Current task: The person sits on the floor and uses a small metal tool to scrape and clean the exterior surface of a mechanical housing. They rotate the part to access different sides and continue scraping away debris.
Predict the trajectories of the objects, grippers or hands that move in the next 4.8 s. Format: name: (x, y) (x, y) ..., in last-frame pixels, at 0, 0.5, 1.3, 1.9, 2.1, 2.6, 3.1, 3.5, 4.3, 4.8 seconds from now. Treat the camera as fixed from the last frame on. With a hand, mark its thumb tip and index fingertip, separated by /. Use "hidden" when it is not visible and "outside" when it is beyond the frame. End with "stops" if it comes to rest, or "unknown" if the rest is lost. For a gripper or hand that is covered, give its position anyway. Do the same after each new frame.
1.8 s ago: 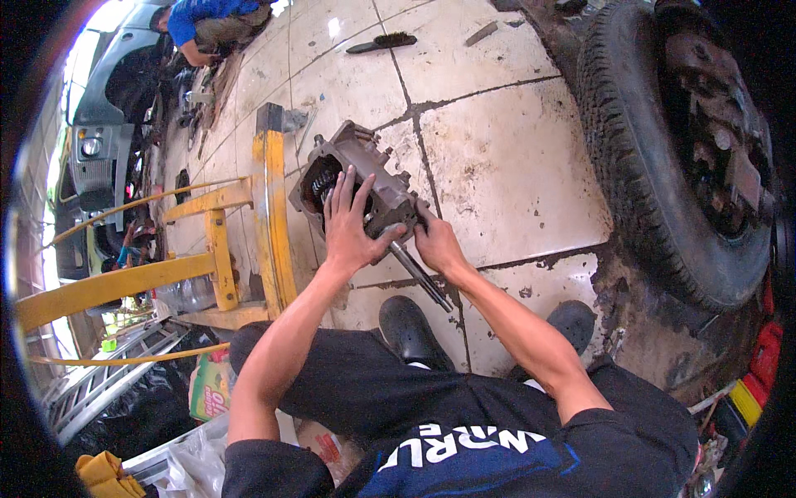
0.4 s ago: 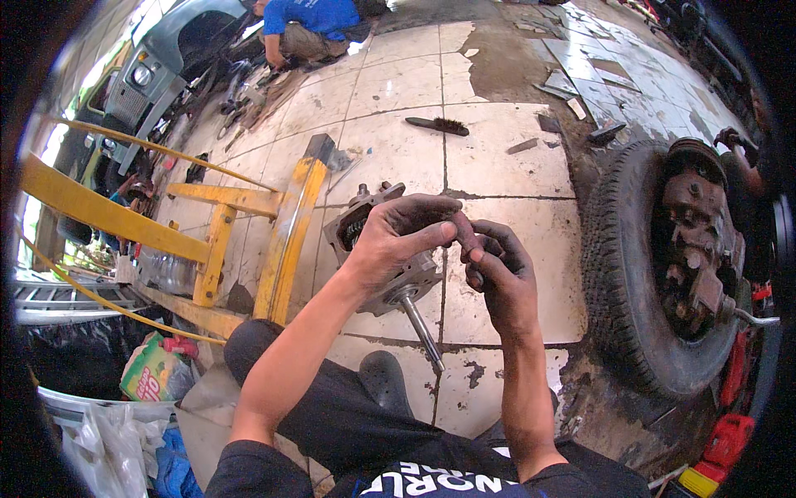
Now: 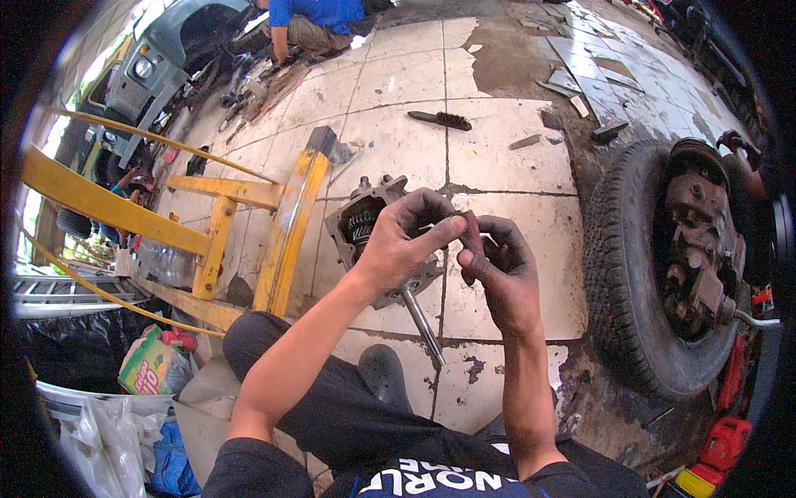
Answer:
folded brown sandpaper strip: (471, 234) (475, 229) (483, 224) (448, 275) (431, 284) (431, 279) stops
metal gearbox housing with shaft: (377, 234) (377, 234) (377, 234) (393, 241) (393, 238) stops
left hand: (459, 223)/(453, 221) (472, 210)/(460, 221) (462, 218)/(454, 224) (416, 261)/(408, 219) (416, 262)/(406, 219) (417, 263)/(405, 218) (424, 267)/(408, 218) stops
right hand: (459, 254)/(469, 224) (480, 253)/(464, 231) (495, 237)/(484, 203) (445, 284)/(446, 266) (428, 292)/(430, 266) (429, 290)/(430, 264) (437, 294)/(434, 269) (426, 292)/(429, 262) (439, 295)/(437, 265) (434, 291)/(450, 262)

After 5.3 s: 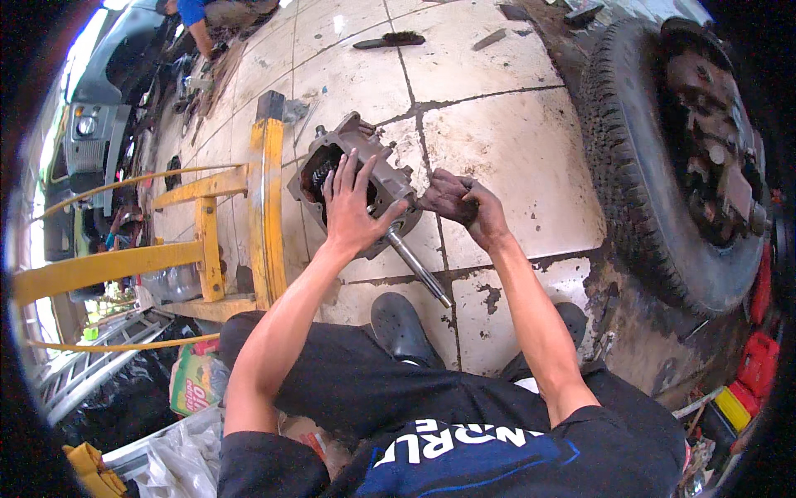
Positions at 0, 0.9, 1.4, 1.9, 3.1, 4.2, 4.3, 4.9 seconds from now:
folded brown sandpaper strip: (445, 199) (420, 213) (427, 210) (423, 219) (423, 212) (422, 209) (427, 205) (433, 212)
left hand: (404, 204)/(372, 156) (403, 205)/(396, 179) stops
right hand: (463, 197)/(440, 178) (416, 224)/(418, 199) (421, 215)/(421, 198) (417, 230)/(413, 198) (424, 217)/(425, 195) (421, 210)/(419, 195) (423, 210)/(420, 193) (431, 213)/(427, 200)

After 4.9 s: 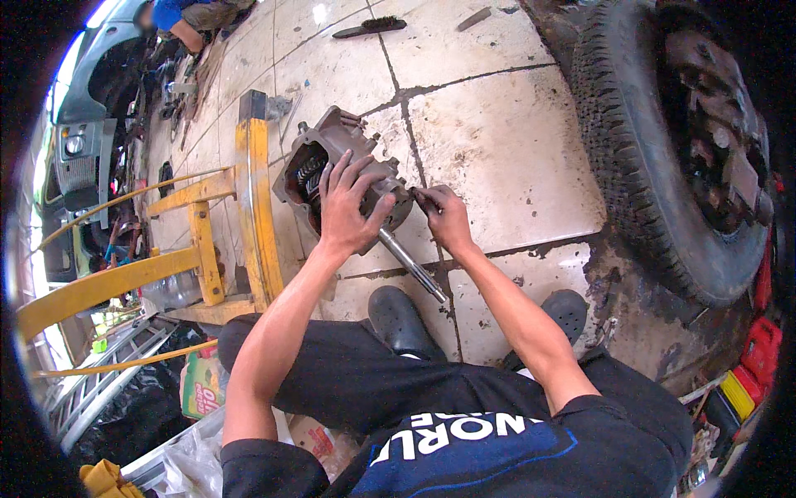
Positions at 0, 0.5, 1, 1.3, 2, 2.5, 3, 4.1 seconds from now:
folded brown sandpaper strip: (425, 200) (412, 199) (409, 195) (410, 189) (411, 187) (428, 185) (418, 200) (426, 206)
left hand: (392, 196)/(383, 172) (406, 181)/(401, 165) (398, 174)/(382, 169) (407, 184)/(398, 171) (397, 174)/(399, 173) (380, 170)/(362, 156) (380, 176)/(363, 151) (384, 175)/(368, 148)
right hand: (424, 203)/(419, 189) (420, 183)/(413, 179) (410, 186)/(407, 164) (418, 177)/(411, 166) (418, 186)/(408, 173) (422, 185)/(422, 173) (413, 199)/(412, 190) (418, 206)/(418, 200)

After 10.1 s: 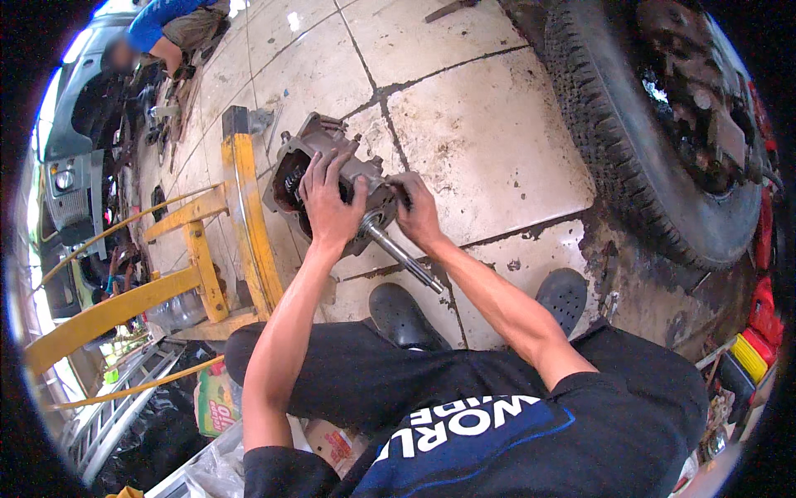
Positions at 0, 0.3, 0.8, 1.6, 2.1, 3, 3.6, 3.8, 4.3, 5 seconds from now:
folded brown sandpaper strip: (400, 194) (404, 196) (411, 198) (429, 193) (418, 193) (399, 187) stops
right hand: (398, 188)/(394, 180) (399, 191)/(396, 181) (407, 190)/(404, 182) (428, 194)/(425, 184) (428, 211)/(410, 190) (402, 209)/(395, 176) (390, 215)/(397, 187) (395, 211)/(401, 187) (398, 216)/(395, 190) (406, 217)/(401, 194)

